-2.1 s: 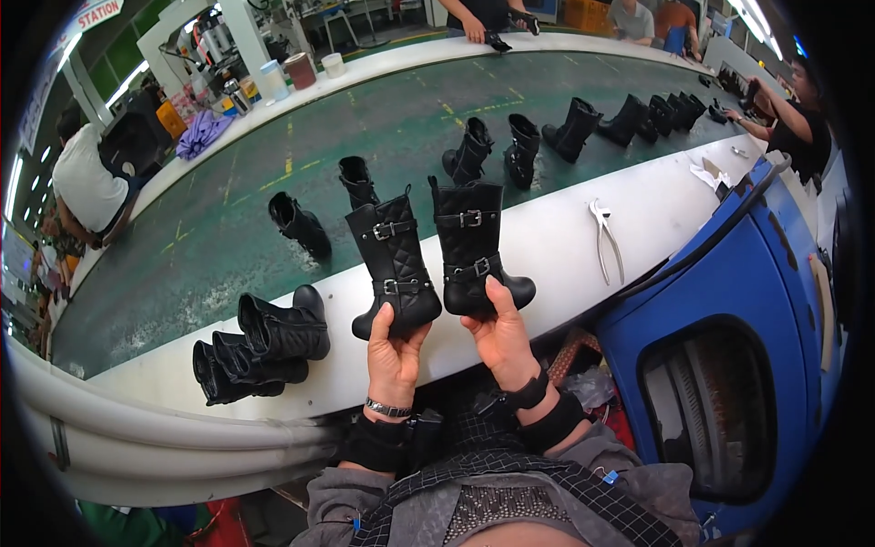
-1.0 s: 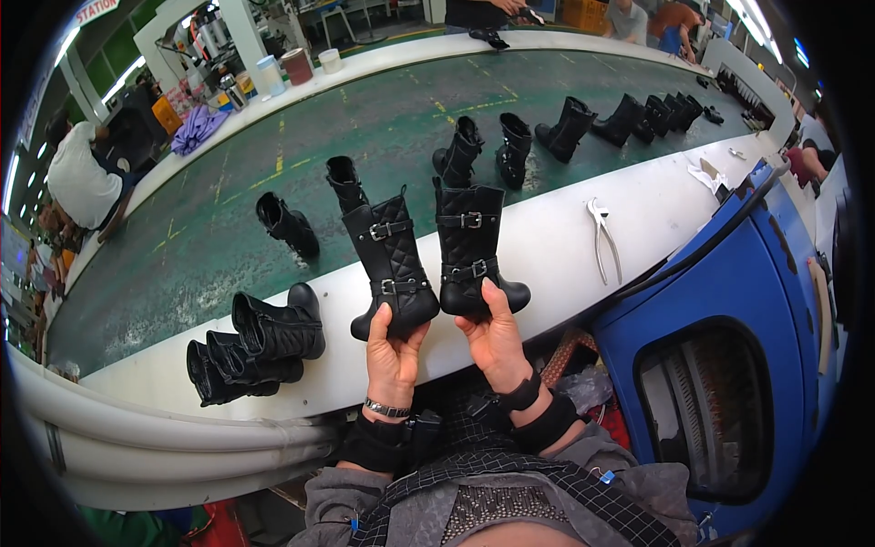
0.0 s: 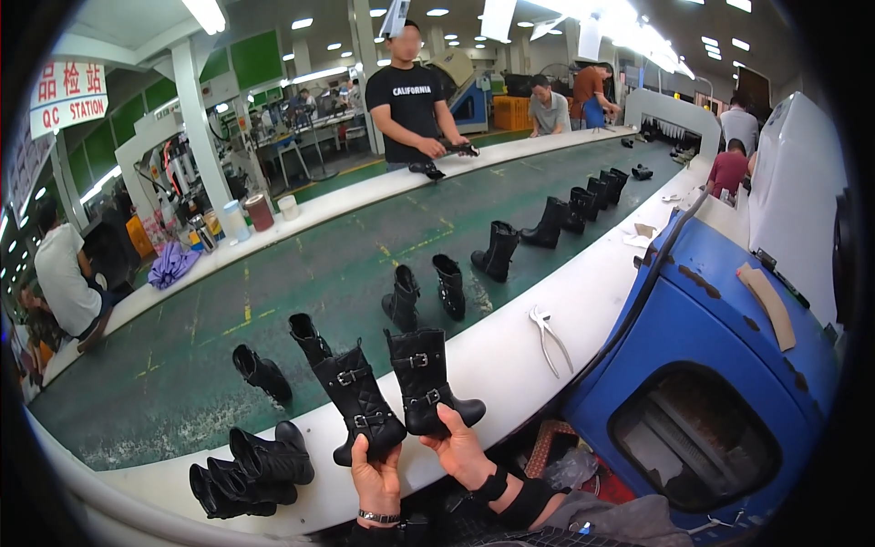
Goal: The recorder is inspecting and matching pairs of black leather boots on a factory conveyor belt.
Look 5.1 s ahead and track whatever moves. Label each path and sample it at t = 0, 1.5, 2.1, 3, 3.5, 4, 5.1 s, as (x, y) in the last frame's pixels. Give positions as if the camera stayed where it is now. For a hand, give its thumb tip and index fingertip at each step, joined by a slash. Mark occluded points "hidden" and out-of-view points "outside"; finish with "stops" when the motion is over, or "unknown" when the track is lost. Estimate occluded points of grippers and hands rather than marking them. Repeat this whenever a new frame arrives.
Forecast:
black buckled leather boot: (360, 403) (362, 403) (360, 405) (363, 406) (380, 422) (375, 439) (354, 419)
black buckled leather boot: (425, 382) (422, 383) (419, 385) (421, 387) (417, 404) (420, 429) (379, 387)
left hand: (358, 436)/(365, 428) (359, 436)/(365, 427) (362, 438)/(365, 428) (366, 443)/(367, 430) (361, 437)/(362, 424) (361, 451)/(354, 436) (352, 471)/(352, 469)
right hand: (441, 406)/(432, 406) (440, 408)/(432, 405) (439, 410)/(430, 407) (442, 412)/(430, 410) (428, 413)/(413, 403) (422, 474)/(443, 432) (374, 413)/(388, 378)

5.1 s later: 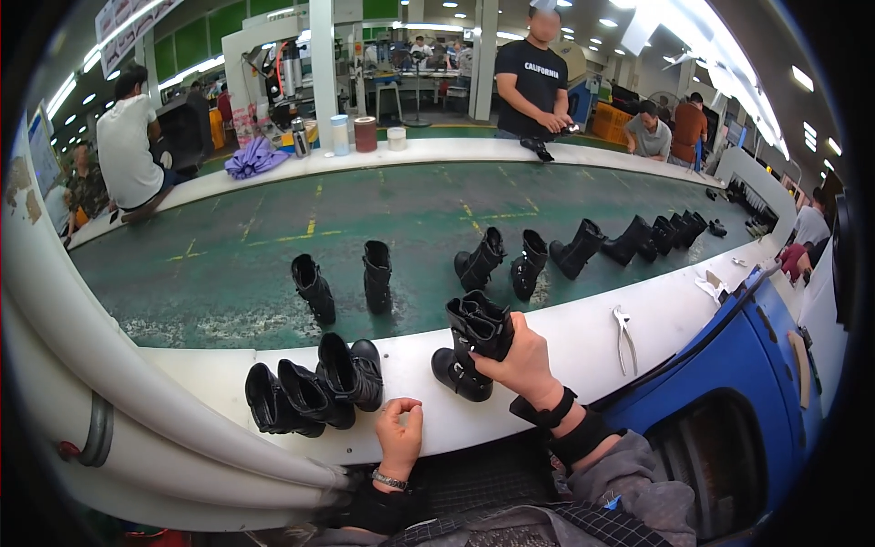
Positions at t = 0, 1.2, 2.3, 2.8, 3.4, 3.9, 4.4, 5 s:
black buckled leather boot: (468, 353) (429, 265) (319, 196) (211, 225) (232, 314) (234, 326) stops
black buckled leather boot: (492, 328) (455, 247) (338, 210) (235, 235) (255, 329) (265, 306) stops
black buckled leather boot: (313, 289) (313, 289) (313, 289) (313, 289) (313, 289) (313, 289) (313, 289) (390, 281)
black buckled leather boot: (376, 276) (376, 276) (376, 276) (376, 276) (376, 276) (376, 276) (376, 276) (423, 302)
left hand: (417, 409)/(416, 406) (432, 413)/(430, 415) (435, 430)/(431, 430) (437, 424)/(435, 423) (432, 418)/(430, 417) stops
right hand: (476, 353)/(501, 322) (441, 246)/(455, 229) (319, 184)/(327, 179) (209, 195)/(215, 185) (236, 309)/(234, 292) (292, 269)/(296, 253) (310, 310)/(288, 278) (399, 264)/(412, 265)

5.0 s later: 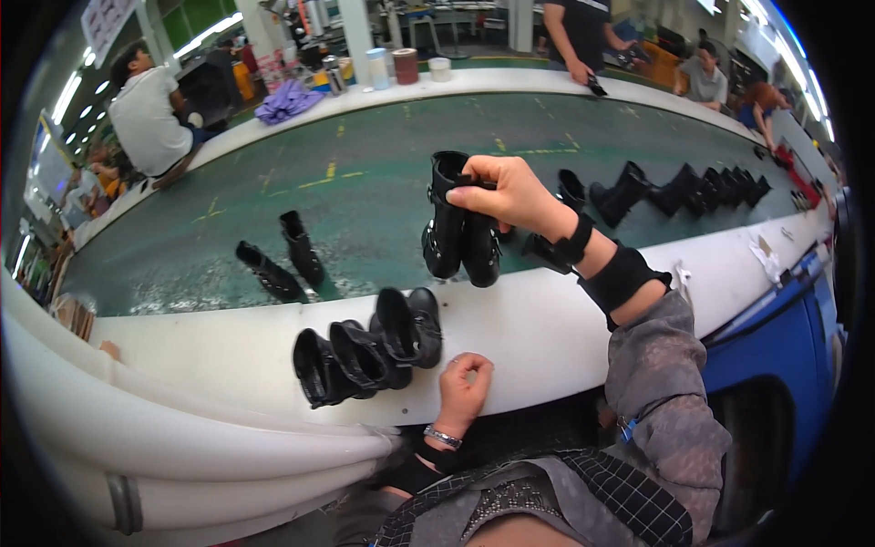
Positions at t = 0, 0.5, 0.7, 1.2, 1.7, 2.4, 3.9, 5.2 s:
black buckled leather boot: (446, 216) (552, 339) (554, 339) (554, 339) (554, 339) (554, 339) (525, 350) (535, 348)
black buckled leather boot: (480, 239) (587, 308) (589, 315) (589, 315) (589, 315) (589, 315) (611, 338) (618, 336)
left hand: (487, 365)/(486, 367) (479, 360)/(480, 366) (466, 363)/(475, 351) unknown
right hand: (455, 197)/(470, 198) (573, 373)/(596, 313) (610, 385)/(641, 326) unknown

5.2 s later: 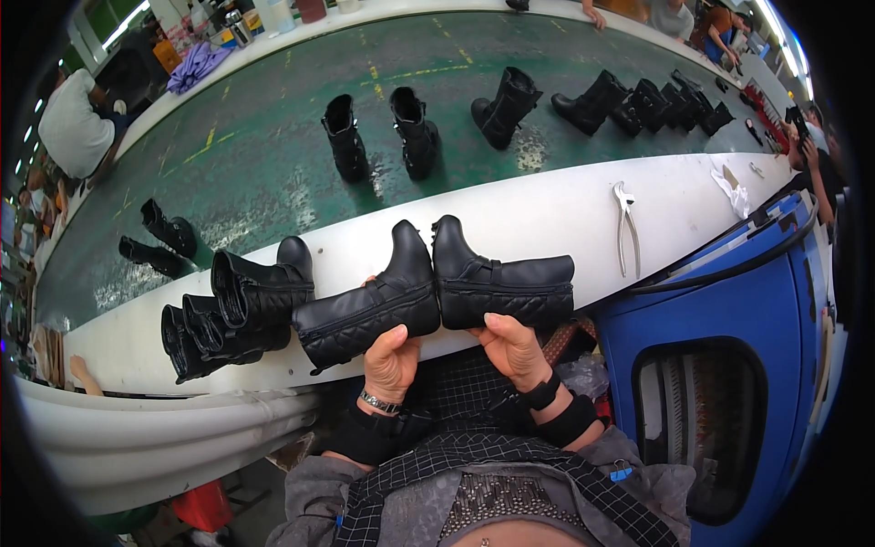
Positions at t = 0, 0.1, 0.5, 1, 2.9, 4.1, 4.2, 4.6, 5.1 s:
black buckled leather boot: (373, 304) (373, 304) (416, 314) (431, 326) (451, 252) (444, 230) (443, 231) (465, 252) (444, 233)
black buckled leather boot: (498, 283) (498, 284) (482, 309) (475, 317) (530, 249) (482, 224) (481, 224) (506, 247) (574, 212)
left hand: (404, 331)/(377, 279) (405, 332)/(375, 280) (447, 335)/(400, 306) (407, 338)/(414, 316) (417, 275)/(444, 271) (404, 261)/(435, 265) (404, 261)/(435, 265) (419, 284)/(445, 273) (395, 283)/(417, 256)
right hand: (490, 317)/(473, 294) (490, 319)/(475, 292) (456, 333)/(489, 293) (496, 330)/(490, 294) (513, 252)/(483, 264) (502, 244)/(468, 269) (502, 244)/(468, 269) (511, 254)/(479, 258) (577, 236)/(549, 226)

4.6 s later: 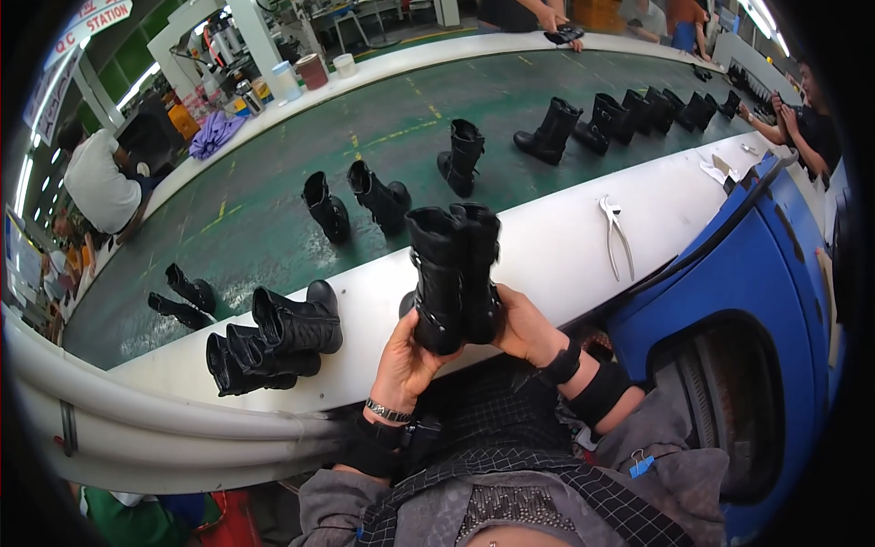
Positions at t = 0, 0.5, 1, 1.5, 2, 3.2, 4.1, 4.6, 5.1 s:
black buckled leather boot: (436, 280) (408, 265) (399, 261) (404, 266) (405, 267) (401, 271) (396, 281) (414, 334) (379, 304)
black buckled leather boot: (479, 273) (531, 234) (495, 239) (484, 249) (484, 251) (475, 253) (466, 258) (454, 305) (432, 256)
left hand: (410, 313)/(434, 303) (386, 311)/(406, 289) (389, 302)/(402, 292) (397, 304)/(408, 296) (398, 304)/(408, 297) (401, 314)/(405, 302) (389, 324)/(401, 297) (389, 331)/(416, 311) (365, 334)/(390, 303)
right hand: (489, 280)/(462, 288) (546, 255)/(520, 250) (523, 268)/(503, 262) (505, 283)/(488, 274) (504, 284)/(486, 276) (497, 285)/(479, 276) (495, 292)/(469, 279) (484, 296)/(489, 258) (389, 288)/(392, 239)

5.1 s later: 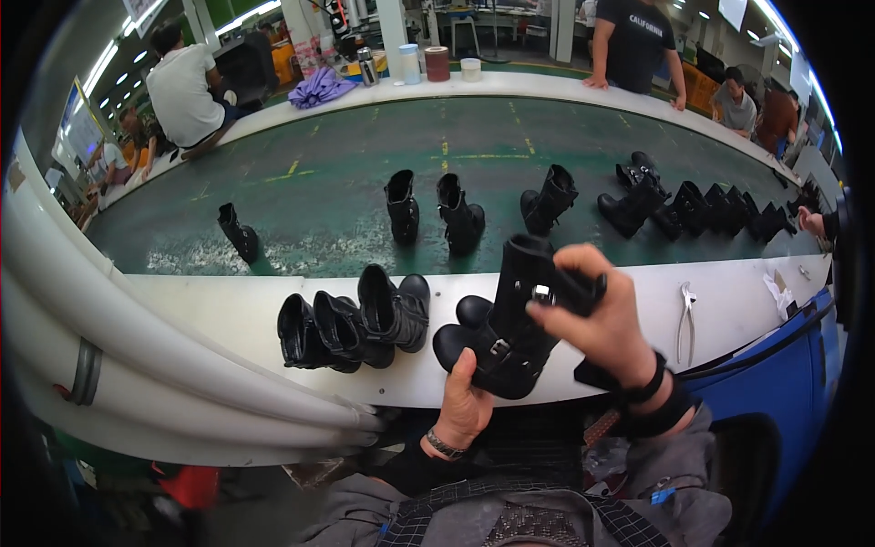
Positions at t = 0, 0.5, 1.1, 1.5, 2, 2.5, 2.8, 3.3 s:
black buckled leather boot: (509, 325) (316, 137) (321, 231) stops
black buckled leather boot: (563, 294) (344, 161) (352, 199) (344, 210) stops
black buckled leather boot: (402, 206) (402, 206) (402, 206) (388, 203) (548, 220) (612, 321) (603, 323) (619, 324)
black buckled leather boot: (459, 213) (459, 213) (459, 213) (459, 213) (459, 213) (459, 213) (442, 212) (529, 278)
left hand: (466, 346)/(492, 322) (466, 363)/(461, 343) (470, 360)/(470, 354) (467, 355)/(468, 353) (473, 347)/(463, 329) (448, 239)/(405, 234) (446, 231)/(421, 219) (473, 286)/(497, 282)
right hand: (534, 315)/(550, 268) (315, 116)/(319, 94) (357, 238)/(360, 181) (375, 199)/(384, 189) (587, 235)/(607, 223) (616, 353)/(657, 319) (582, 345)/(599, 325) (629, 328)/(621, 312)

